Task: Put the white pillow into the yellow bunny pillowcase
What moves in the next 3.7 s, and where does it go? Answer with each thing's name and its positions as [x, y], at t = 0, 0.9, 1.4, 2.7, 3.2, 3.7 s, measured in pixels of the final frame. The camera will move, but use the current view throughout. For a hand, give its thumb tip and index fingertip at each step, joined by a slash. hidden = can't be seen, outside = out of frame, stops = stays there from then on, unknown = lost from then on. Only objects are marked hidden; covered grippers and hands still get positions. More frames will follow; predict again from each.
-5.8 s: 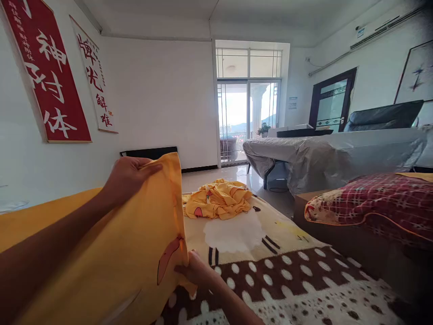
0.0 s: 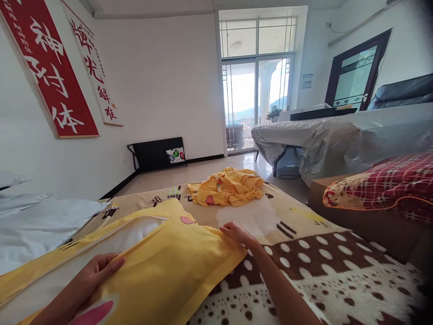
yellow bunny pillowcase: [139, 266] [137, 266] [137, 266] [128, 267] [127, 270] [124, 275]
white pillow: [101, 250] [99, 253] [99, 253] [99, 246] [109, 238] [118, 237]
left hand: [128, 258]/[131, 272] [129, 260]/[134, 274] [130, 262]/[138, 267] unknown
right hand: [219, 230]/[224, 239] [203, 236]/[206, 246] [204, 236]/[207, 248] [208, 237]/[213, 243] [213, 226]/[216, 235] [217, 225]/[219, 236]

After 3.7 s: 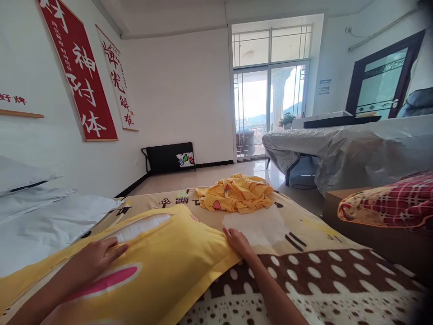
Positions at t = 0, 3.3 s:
yellow bunny pillowcase: [135, 266] [98, 264]
white pillow: [132, 231] [176, 263]
left hand: [135, 240]/[122, 256] [139, 288]/[153, 287]
right hand: [223, 230]/[225, 241] [196, 264]/[191, 260]

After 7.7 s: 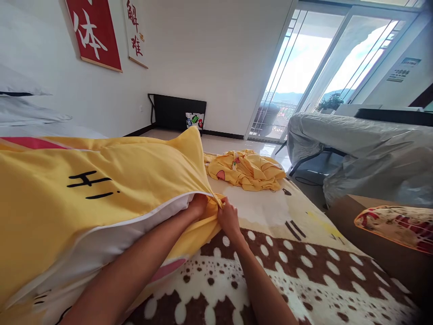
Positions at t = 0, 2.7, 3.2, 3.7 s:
white pillow: [115, 242] [120, 238] [128, 241] [136, 244]
left hand: [215, 200]/[213, 194] [216, 213]/[216, 210] unknown

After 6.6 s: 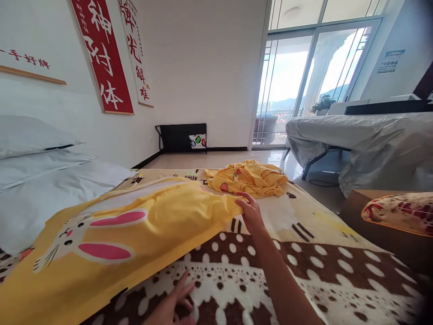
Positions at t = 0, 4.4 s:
yellow bunny pillowcase: [125, 237] [176, 223]
white pillow: [132, 196] [178, 183]
right hand: [237, 201]/[238, 195] [232, 248]/[234, 254]

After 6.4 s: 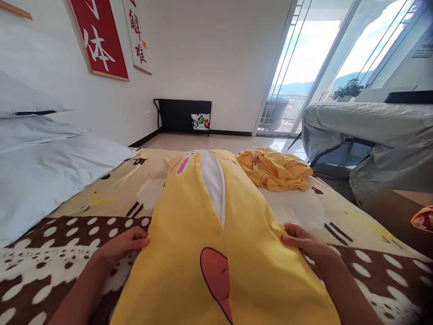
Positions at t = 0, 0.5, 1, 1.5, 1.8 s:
left hand: [153, 240]/[149, 248] [167, 220]/[168, 219] [166, 225]/[166, 223] [163, 215]/[165, 215] [156, 211]/[168, 219]
right hand: [277, 233]/[269, 232] [254, 218]/[249, 216] [252, 221]/[247, 223] [261, 214]/[261, 225] [264, 215]/[258, 220]

